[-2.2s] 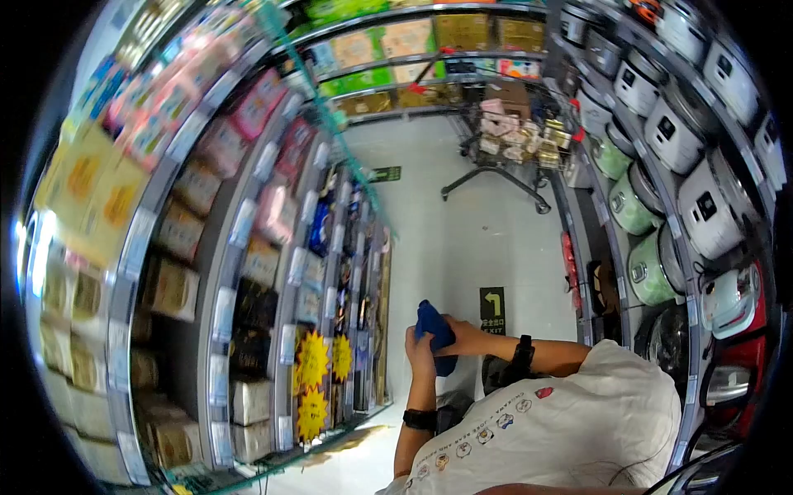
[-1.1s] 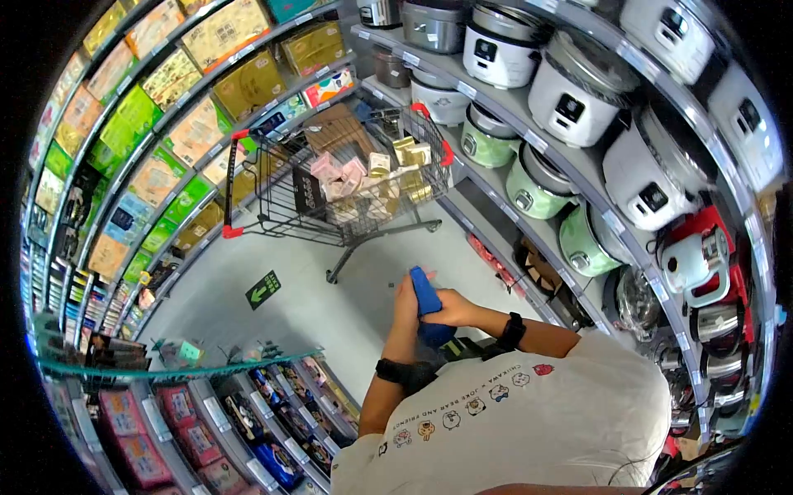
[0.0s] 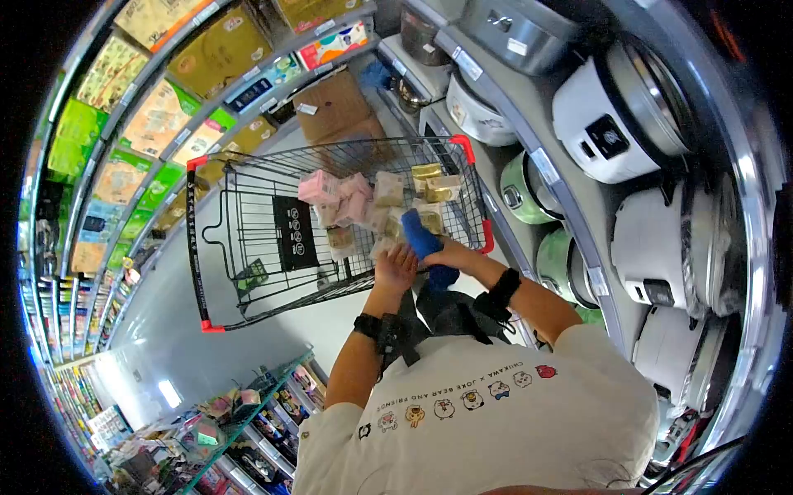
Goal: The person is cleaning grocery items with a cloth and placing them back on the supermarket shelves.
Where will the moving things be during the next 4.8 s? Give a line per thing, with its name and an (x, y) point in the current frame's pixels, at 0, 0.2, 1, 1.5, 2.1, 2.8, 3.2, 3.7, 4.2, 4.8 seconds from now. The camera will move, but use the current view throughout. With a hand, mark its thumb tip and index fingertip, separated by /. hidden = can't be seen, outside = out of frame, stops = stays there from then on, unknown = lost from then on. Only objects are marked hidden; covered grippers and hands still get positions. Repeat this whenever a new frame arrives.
blue cloth: (425, 244) (415, 216) (393, 210) (396, 208) (410, 222) outside outside outside outside outside
gold and white sanitary pad pack: (392, 228) (392, 228) (382, 222) (385, 220) (347, 243) outside outside outside outside outside
left hand: (381, 249)/(400, 242) (369, 239)/(386, 238) (389, 228)/(397, 230) (406, 232)/(401, 228) (357, 280)/(316, 254) outside outside outside outside outside
right hand: (424, 263)/(425, 255) (409, 230)/(416, 228) (386, 215)/(392, 218) (392, 217)/(397, 216) (407, 240)/(395, 239) outside outside outside outside outside

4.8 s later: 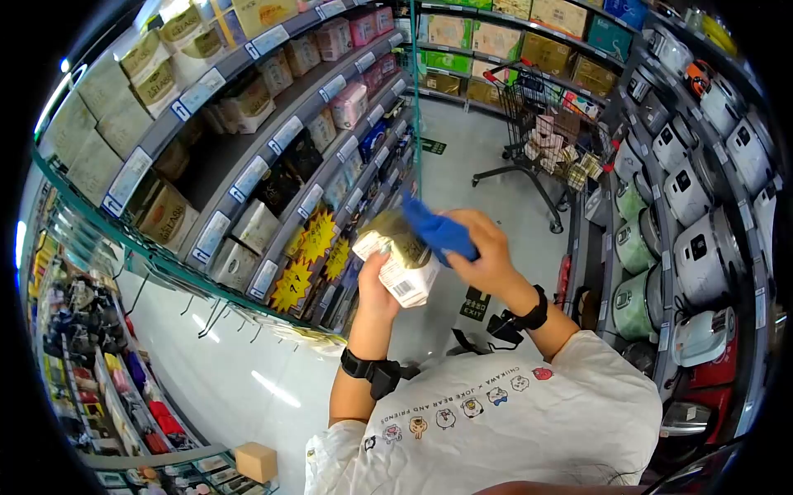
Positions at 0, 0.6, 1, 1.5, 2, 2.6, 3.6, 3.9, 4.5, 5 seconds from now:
blue cloth: (437, 231) (461, 224) (503, 214) (485, 254) (477, 269) (485, 276) (503, 267) (501, 278) (479, 281) (352, 275)
gold and white sanitary pad pack: (396, 255) (425, 231) (438, 212) (439, 211) (443, 209) (469, 220) (484, 208) (483, 220) (449, 241) (321, 239)
left hand: (377, 248)/(396, 227) (388, 224)/(416, 196) (395, 197)/(435, 181) (421, 198)/(414, 180) (425, 198)/(415, 177) (466, 203)/(455, 180) (488, 216)/(472, 186) (493, 234)/(469, 220) (446, 265)/(425, 243) (314, 262)/(291, 230)
right hand: (447, 255)/(441, 224) (467, 241)/(467, 215) (507, 219)/(523, 179) (462, 247)/(470, 199) (461, 245)/(458, 225) (485, 220)/(454, 227) (501, 224)/(477, 230) (488, 244)/(478, 245) (452, 268)/(446, 260) (332, 257)/(327, 243)

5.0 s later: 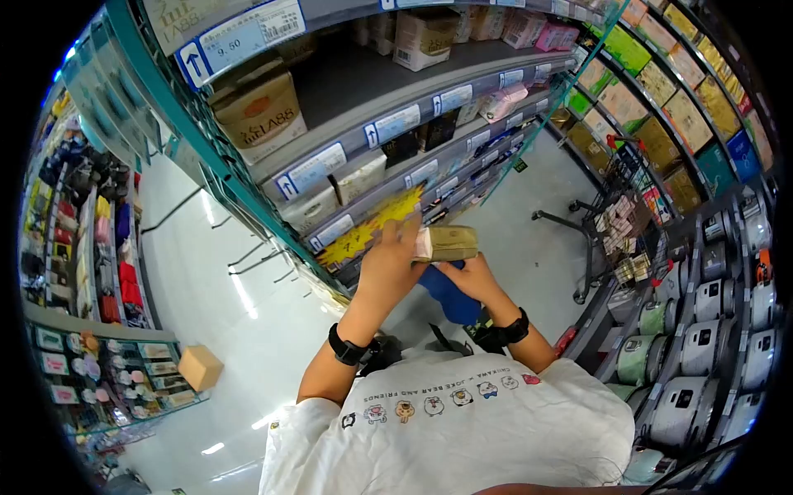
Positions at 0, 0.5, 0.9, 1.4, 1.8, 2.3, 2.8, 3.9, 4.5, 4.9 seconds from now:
blue cloth: (450, 292) (462, 219) (425, 108) (359, 75) (367, 85) (537, 127) (623, 266) (653, 226) (663, 233) (648, 254)
gold and white sanitary pad pack: (445, 244) (436, 166) (364, 46) (348, 47) (337, 49) (325, 51) stops
left hand: (422, 262)/(417, 215) (408, 189)/(375, 128) (358, 85)/(326, 50) (328, 72)/(288, 59) (343, 65)/(307, 46) (520, 140)/(495, 97) (627, 276)/(626, 268) (659, 223)/(660, 222) (666, 229)/(663, 230) (643, 232)/(638, 237)
right hand: (439, 263)/(439, 243) (446, 186)/(447, 135) (394, 54)/(382, 58) (329, 31)/(318, 38) (338, 47)/(328, 54) (536, 142)/(566, 110) (612, 286)/(630, 268) (651, 225)/(646, 224) (665, 228)/(662, 227) (650, 250)/(646, 252)

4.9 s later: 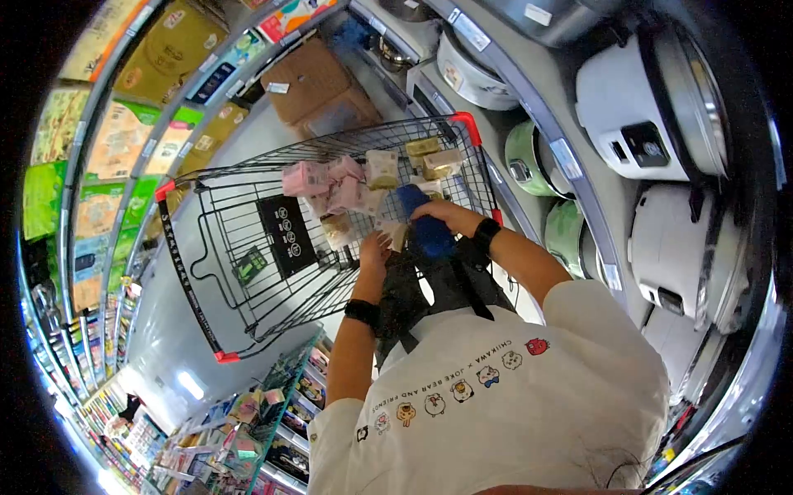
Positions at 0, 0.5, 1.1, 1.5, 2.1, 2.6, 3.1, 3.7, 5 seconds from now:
blue cloth: (425, 223) (439, 214) (433, 213) (386, 238) (395, 466) (470, 467) (545, 473) outside outside
gold and white sanitary pad pack: hidden (427, 223) (401, 219) (332, 255) outside outside (527, 473) outside outside
left hand: (373, 229)/(381, 229) (412, 229)/(416, 229) (423, 217)/(407, 214) (386, 286)/(355, 267) (404, 494)/outside (474, 493)/outside (536, 476)/(515, 474) outside outside
right hand: (418, 216)/(418, 217) (430, 205)/(437, 213) (432, 225)/(426, 201) (389, 220)/(375, 225) (386, 470)/(370, 465) (466, 471)/(453, 467) (541, 476)/(540, 472) outside outside

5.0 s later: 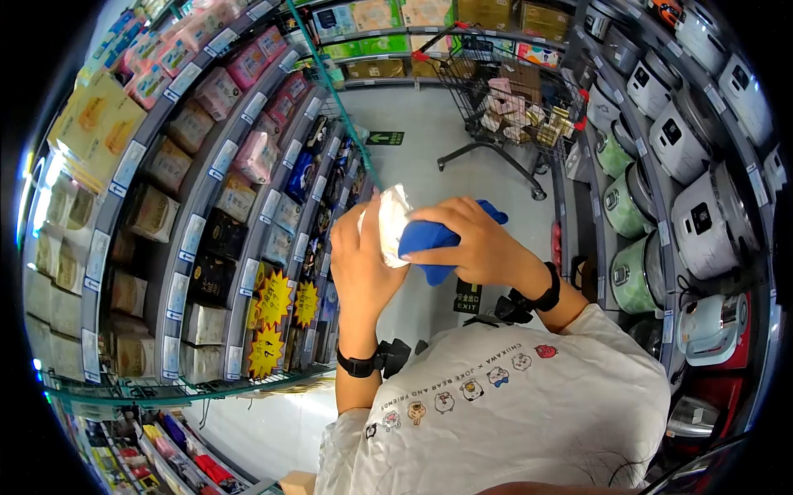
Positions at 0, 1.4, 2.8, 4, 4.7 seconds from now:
blue cloth: (436, 244) (475, 276) (490, 279) (426, 329) (317, 368)
gold and white sanitary pad pack: (390, 225) (412, 233) (441, 229) (392, 316) (258, 348)
left hand: (405, 246)/(378, 198) (377, 236)/(380, 209) (398, 242)/(420, 220) (364, 312)/(386, 300) (256, 380)/(236, 362)
right hand: (445, 261)/(417, 263) (439, 250)/(424, 197) (467, 226)/(454, 205) (388, 317)/(358, 308) (282, 356)/(269, 331)

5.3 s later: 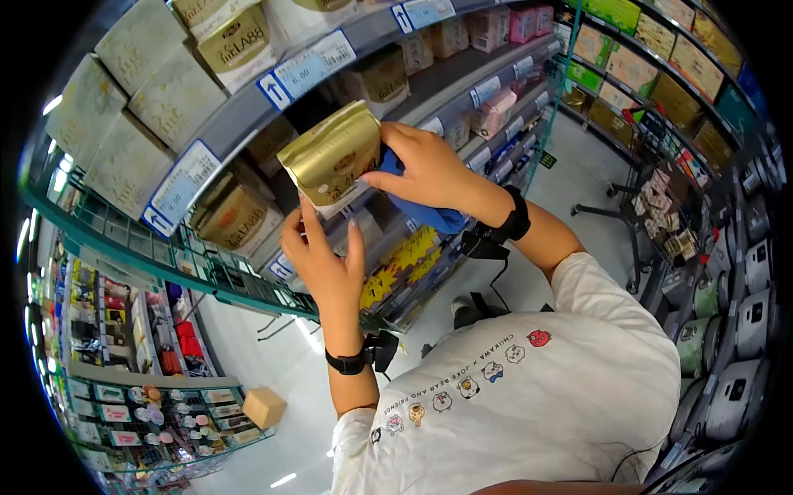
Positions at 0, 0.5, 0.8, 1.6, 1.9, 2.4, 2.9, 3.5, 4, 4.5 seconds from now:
blue cloth: (421, 198) (367, 167) (363, 174) (445, 262) (514, 297) (640, 319) (677, 310) (694, 236) (698, 204) (692, 193)
gold and white sanitary pad pack: (332, 157) (287, 147) (278, 150) (282, 144) (282, 144) (282, 144) hidden hidden hidden hidden
left hand: (348, 229)/(308, 198) (307, 178)/(269, 170) (307, 177)/(255, 164) (454, 302)/(446, 281) (514, 329)/(513, 308) (628, 332)/(632, 318) (672, 319)/(673, 308) (682, 221)/(680, 220) (680, 198)/(677, 199) (671, 175)/(669, 180)
right hand: (370, 180)/(368, 135) (313, 148)/(322, 130) (307, 157)/(307, 136) (441, 273)/(441, 235) (508, 318)/(534, 273) (644, 322)/(655, 304) (676, 311)/(677, 311) (693, 233)/(692, 235) (699, 202)/(698, 203) (693, 197)/(692, 190)

